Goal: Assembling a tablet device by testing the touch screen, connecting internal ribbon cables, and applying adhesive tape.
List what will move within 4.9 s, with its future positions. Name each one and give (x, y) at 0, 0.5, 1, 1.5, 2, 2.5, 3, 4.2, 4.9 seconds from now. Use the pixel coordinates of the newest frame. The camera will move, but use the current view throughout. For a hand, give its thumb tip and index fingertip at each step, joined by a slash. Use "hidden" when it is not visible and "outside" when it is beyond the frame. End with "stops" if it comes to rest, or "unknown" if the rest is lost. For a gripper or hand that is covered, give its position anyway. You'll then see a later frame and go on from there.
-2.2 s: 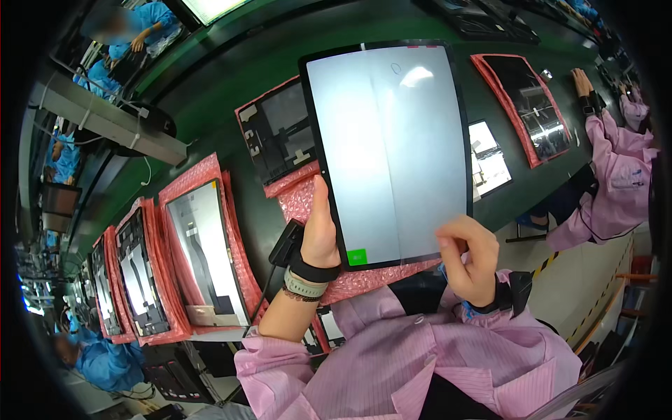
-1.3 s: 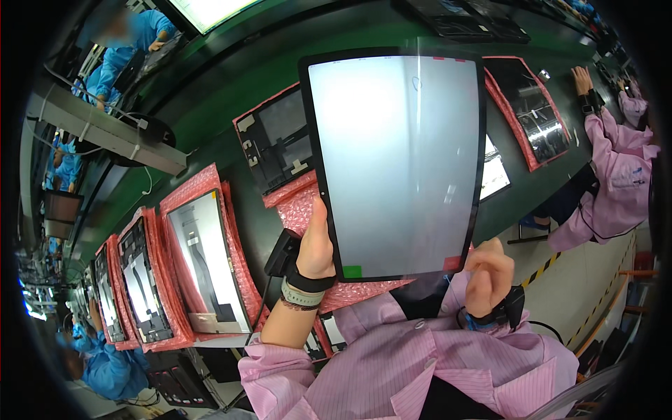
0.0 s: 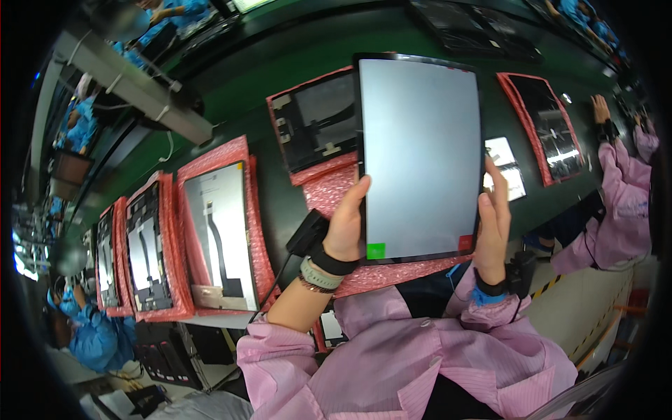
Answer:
tablet screen panel: (420, 157) (418, 154) (419, 155) (412, 161) (406, 166) (398, 153) (397, 155) (401, 152) (408, 160)
left hand: (363, 180)/(388, 166) (379, 175)/(388, 148) (371, 177)/(382, 153) (350, 184)/(382, 173) (359, 186)/(378, 171) (335, 182)/(372, 169) (350, 186)/(366, 164) (330, 173)/(380, 162) (329, 178)/(378, 164)
right hand: (484, 195)/(491, 160) (424, 202)/(423, 132) (425, 189)/(419, 177) (499, 178)/(502, 154) (406, 165)/(409, 109) (415, 256)/(410, 232) (440, 200)/(439, 156) (420, 254)/(417, 211) (407, 220)/(418, 166)

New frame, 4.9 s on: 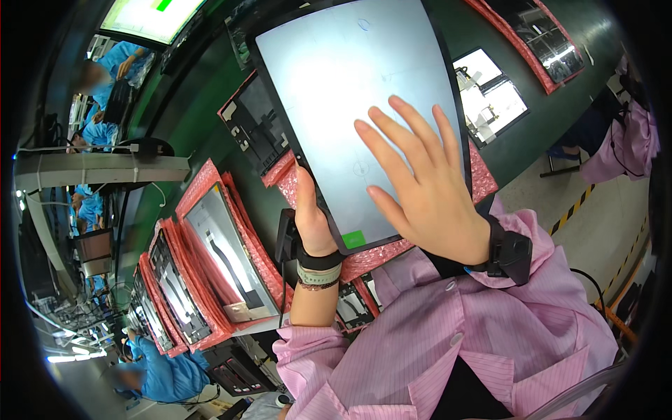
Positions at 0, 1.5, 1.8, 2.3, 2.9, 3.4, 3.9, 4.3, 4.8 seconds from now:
tablet screen panel: (362, 121) (341, 116) (333, 114) (344, 116) (359, 119) stops
left hand: (284, 175)/(330, 139) (281, 176)/(313, 139) (272, 181)/(309, 143) (271, 176)/(308, 140) (275, 166)/(314, 135) (272, 170)/(317, 139) (268, 164)/(308, 139) (277, 161)/(311, 141) (276, 176)/(312, 150)
right hand: (382, 189)/(363, 128) (363, 186)/(345, 141) (390, 212)/(365, 187) (450, 170)/(468, 105) (462, 212)/(448, 100) (457, 213)/(449, 104) (503, 110)/(491, 87) (495, 110)/(484, 89) (492, 114)/(484, 92)

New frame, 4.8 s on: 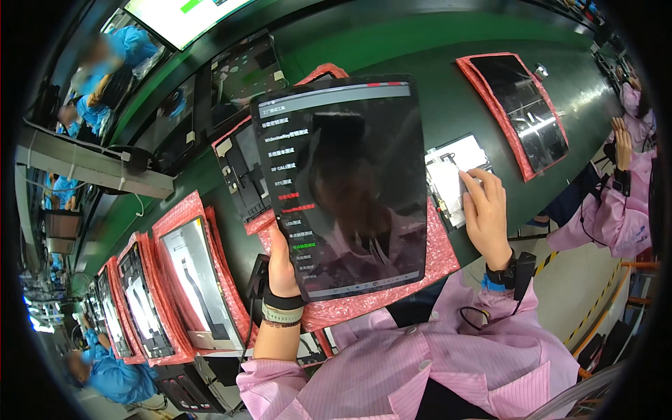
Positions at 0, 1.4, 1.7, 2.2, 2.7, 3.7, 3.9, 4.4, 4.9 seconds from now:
tablet screen panel: (346, 189) (439, 169) (351, 245) (346, 248) (346, 256) stops
left hand: (261, 228)/(299, 211) (308, 280)/(297, 255) (308, 302)/(286, 275) (270, 293)/(261, 270) (361, 219)/(351, 193) (385, 243)/(383, 234) (384, 241)/(385, 232) (384, 241)/(385, 233) (379, 246)/(374, 241)
right hand: (468, 196)/(465, 175) (438, 267)/(437, 239) (401, 285)/(367, 280) (381, 285)/(351, 279) (397, 293)/(383, 286) (395, 231)/(396, 224) (396, 231)/(397, 226) (398, 230)/(398, 224) (407, 229)/(395, 215)

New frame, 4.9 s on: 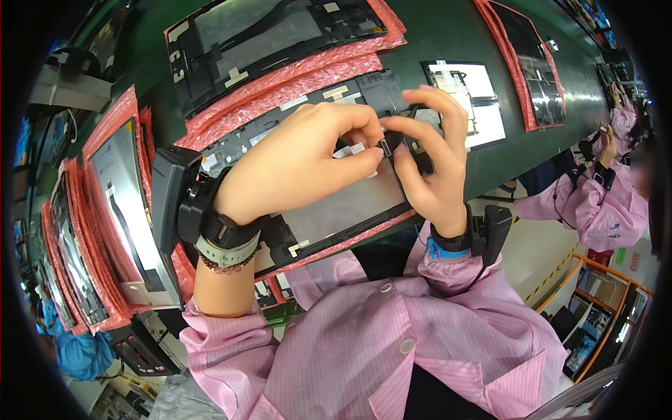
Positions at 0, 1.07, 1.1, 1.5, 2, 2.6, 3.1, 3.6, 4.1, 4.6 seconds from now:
pink bubble wrap sleeve: (281, 99) (281, 99) (281, 99) (281, 99) (281, 99) (281, 99) (281, 99) (281, 99) (281, 99) (261, 121)
left hand: (374, 158)/(367, 152) (265, 196)/(271, 187) (265, 195)/(270, 186) (264, 192)/(270, 184) (253, 191)/(262, 185) (228, 192)/(249, 169) (232, 193)/(252, 170) (233, 191)/(253, 166) (231, 210)/(247, 189) (252, 290)/(273, 271)
right hand: (408, 144)/(399, 120) (390, 148)/(371, 138) (389, 150)/(369, 140) (357, 172)/(333, 157) (325, 199)/(303, 181) (338, 195)/(299, 172) (326, 207)/(294, 189) (322, 207)/(284, 181) (340, 219)/(316, 209) (355, 258)/(338, 220)

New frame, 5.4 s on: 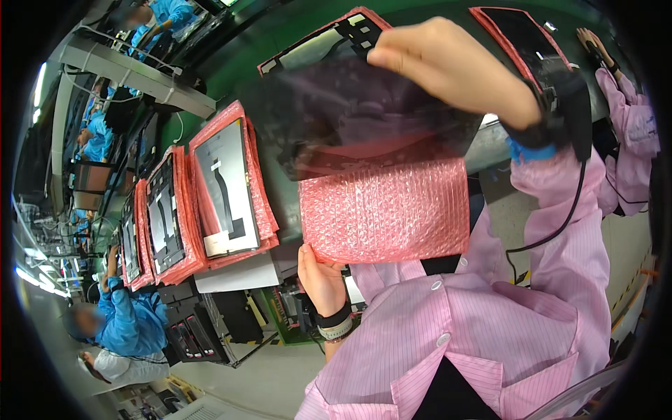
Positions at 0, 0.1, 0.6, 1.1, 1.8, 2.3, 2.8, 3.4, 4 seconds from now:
tablet screen panel: (362, 121) (370, 113) (383, 194) (373, 204) (513, 76) (522, 53) (534, 45) stops
pink bubble wrap sleeve: (383, 212) (380, 218) (348, 251) (313, 264) (420, 34) (476, 22) (509, 50) stops
left hand: (304, 247)/(318, 236) (298, 247)/(312, 234) (330, 250)/(355, 223) (349, 241)/(346, 254) (527, 123)/(503, 148) (507, 37)/(493, 30) (510, 50)/(487, 19) (322, 128)/(283, 96) (344, 68)/(327, 48)
right hand: (375, 66)/(396, 63) (376, 44)/(394, 53) (375, 138)/(398, 151) (384, 156)/(387, 151) (553, 121)/(541, 95) (544, 42)/(544, 36) (540, 40)/(536, 24) (521, 189)/(480, 164) (459, 114)/(432, 91)

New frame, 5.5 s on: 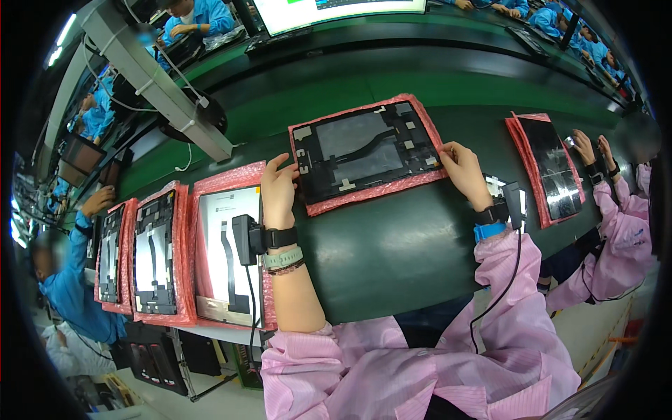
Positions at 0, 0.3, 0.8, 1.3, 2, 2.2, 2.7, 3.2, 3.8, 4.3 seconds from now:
tablet screen panel: (364, 151) (363, 150) (370, 146) (383, 151) (423, 188) (448, 203) (435, 286) (367, 285) (373, 260) (402, 275)
pink bubble wrap sleeve: (376, 191) (374, 192) (378, 187) (392, 186) (358, 205) (406, 173) (368, 244) (325, 326) (376, 307) (420, 321)
left hand: (288, 166)/(287, 152) (283, 169)/(285, 157) (280, 164)/(284, 154) (296, 161)/(303, 159) (386, 183)/(370, 135) (426, 202)/(415, 173) (392, 291)/(395, 270) (344, 323)/(334, 302) (368, 320)/(380, 318) (369, 348)/(385, 330)
right hand: (441, 153)/(441, 150) (438, 152)/(441, 155) (443, 149)/(440, 157) (460, 139)/(460, 145) (484, 142)/(493, 136) (499, 138)/(500, 137) (483, 131)/(458, 144) (434, 155)/(429, 158) (487, 169)/(478, 169) (547, 250)/(543, 230)

